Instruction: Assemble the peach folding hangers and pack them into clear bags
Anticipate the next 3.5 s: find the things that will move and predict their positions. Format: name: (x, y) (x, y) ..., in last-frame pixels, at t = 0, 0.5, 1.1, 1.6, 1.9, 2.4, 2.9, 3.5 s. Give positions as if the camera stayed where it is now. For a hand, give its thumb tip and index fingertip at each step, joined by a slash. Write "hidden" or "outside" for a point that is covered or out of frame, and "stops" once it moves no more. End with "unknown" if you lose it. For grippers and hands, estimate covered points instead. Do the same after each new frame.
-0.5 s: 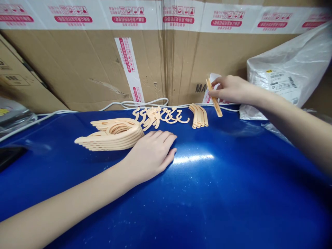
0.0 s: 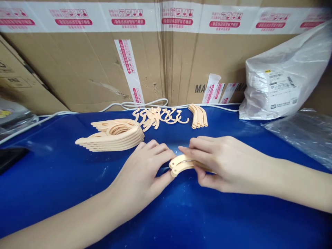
long curved peach hanger arm: (191, 165) (193, 175) (190, 174) (197, 177) (195, 176) (196, 176) (196, 175) (195, 173)
long curved peach hanger arm: (187, 158) (189, 169) (188, 168) (195, 169) (192, 168) stops
peach hanger hook: (170, 120) (170, 120) (170, 120) (170, 120) (164, 117) (167, 116) (164, 145) (167, 146)
left hand: (180, 169)/(178, 164) (179, 178)/(174, 177) (173, 175)/(170, 176) (174, 175)/(172, 176) (172, 174)/(171, 173) (172, 175)/(172, 173) (172, 175)/(169, 174) (171, 174)/(169, 171)
right hand: (197, 165)/(188, 161) (195, 175)/(192, 174) (191, 178)/(195, 175) (177, 119)/(174, 118) (164, 118)/(164, 118) (169, 114)/(168, 114) (177, 153)/(173, 155) (174, 156)/(174, 157)

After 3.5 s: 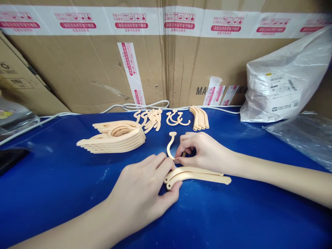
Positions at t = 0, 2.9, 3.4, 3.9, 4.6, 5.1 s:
peach hanger hook: (170, 149) (180, 161) stops
small peach hanger clip: hidden (136, 118) (162, 89) (214, 150) (200, 143) (202, 145)
small peach hanger clip: hidden (140, 116) (168, 81) (221, 145) (207, 137) (209, 138)
left hand: (174, 178)/(172, 175) (144, 118)/(142, 118) (167, 96)/(162, 95) (214, 149)/(207, 158) (203, 131)/(200, 140) (207, 141)/(203, 136)
right hand: (177, 159)/(177, 160) (201, 155)/(200, 159) (212, 143)/(205, 141) (217, 138)/(214, 148) (215, 141)/(212, 140) (219, 145)/(217, 146)

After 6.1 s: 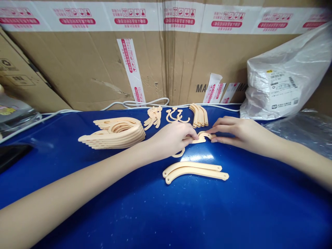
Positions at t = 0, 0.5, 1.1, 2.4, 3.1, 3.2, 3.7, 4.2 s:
peach hanger hook: (177, 155) (177, 155) (177, 154) (186, 152) (190, 150) (189, 150) (198, 133) (203, 131)
small peach hanger clip: (198, 140) (196, 140) (189, 139) stops
left hand: (193, 139)/(198, 141) (191, 138)/(198, 138) (174, 158)/(179, 155) (185, 190)/(203, 179) (181, 173)/(182, 171) (182, 171)/(182, 170) (178, 169)/(191, 159) (179, 184)/(173, 176)
right hand: (213, 141)/(206, 136) (212, 140)/(205, 135) (212, 140)/(206, 136) (203, 165)/(190, 159) (205, 160)/(195, 160) (204, 162)/(195, 159) (204, 151)/(202, 151) (203, 145)/(203, 140)

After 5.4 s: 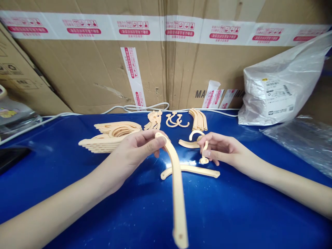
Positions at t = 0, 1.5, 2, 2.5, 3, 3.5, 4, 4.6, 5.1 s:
long curved peach hanger arm: (177, 181) (177, 162) (180, 162) (180, 161) (181, 161) (181, 163) (180, 162) (160, 177) (143, 181)
peach hanger hook: (203, 140) (196, 135) (196, 137) (195, 138) (196, 137) (198, 137) (197, 137) (170, 135) (169, 135)
left hand: (170, 138)/(169, 147) (176, 167)/(170, 178) (174, 167)/(178, 172) (167, 166)/(177, 163) (168, 167)/(175, 162) (169, 167)/(175, 165) (170, 167)/(175, 164) (182, 159)/(176, 169) (172, 147)/(178, 154)
right hand: (201, 153)/(199, 147) (194, 150)/(188, 144) (194, 151)/(190, 150) (191, 153)/(189, 153) (190, 151)/(188, 154) (191, 150)/(189, 156) (190, 153)/(187, 158) (191, 175)/(190, 171) (196, 165)/(190, 170)

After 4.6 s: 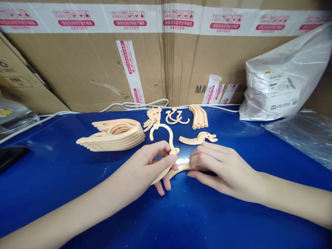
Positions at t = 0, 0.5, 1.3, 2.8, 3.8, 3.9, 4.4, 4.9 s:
long curved peach hanger arm: (160, 176) (142, 180) (143, 182) (151, 180) (123, 162) (123, 162) (129, 160) (153, 176)
long curved peach hanger arm: (187, 167) (192, 165) (188, 164) (186, 169) (197, 161) (197, 161) (192, 162) (203, 168)
peach hanger hook: (169, 131) (168, 131) (177, 138) (180, 135) (188, 146) (189, 147) (184, 149) (188, 165)
left hand: (182, 156)/(176, 167) (172, 144)/(178, 152) (177, 153)/(185, 158) (178, 158)/(171, 181) (185, 178)/(167, 179) (186, 178)/(168, 179) (188, 185)/(167, 187) (223, 221)/(202, 202)
right hand: (193, 173)/(191, 169) (198, 162)/(192, 168) (191, 169)/(186, 162) (190, 175)/(189, 176) (190, 177)/(192, 149) (191, 178)/(192, 149) (193, 182)/(189, 155) (201, 169)/(201, 170)

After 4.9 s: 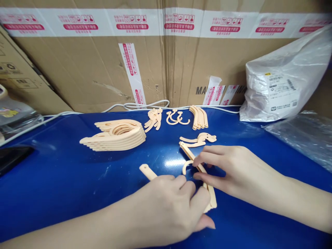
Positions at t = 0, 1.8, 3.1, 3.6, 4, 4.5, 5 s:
long curved peach hanger arm: (151, 176) (213, 176) (213, 193) (196, 174) (191, 168) (193, 168) (190, 174)
long curved peach hanger arm: (200, 169) (208, 139) (227, 130) (210, 136) (204, 139) stops
peach hanger hook: (186, 165) (202, 144) (219, 132) (205, 148) (201, 149) stops
small peach hanger clip: (193, 145) (172, 162) (180, 173) (177, 165) (171, 151) (175, 164) (174, 172)
small peach hanger clip: (206, 137) (174, 156) hidden hidden (170, 166) hidden hidden
left hand: (217, 219)/(199, 201) (171, 160)/(167, 163) (174, 172)/(176, 177) (168, 168)/(169, 172) (160, 159)/(168, 161) (177, 167)/(177, 175) (180, 177)/(170, 184)
right hand: (198, 170)/(198, 171) (209, 179)/(218, 180) (205, 201)/(224, 197) (197, 177)/(206, 180) (194, 172)/(187, 167) (195, 172)/(190, 169) (193, 179)/(189, 175)

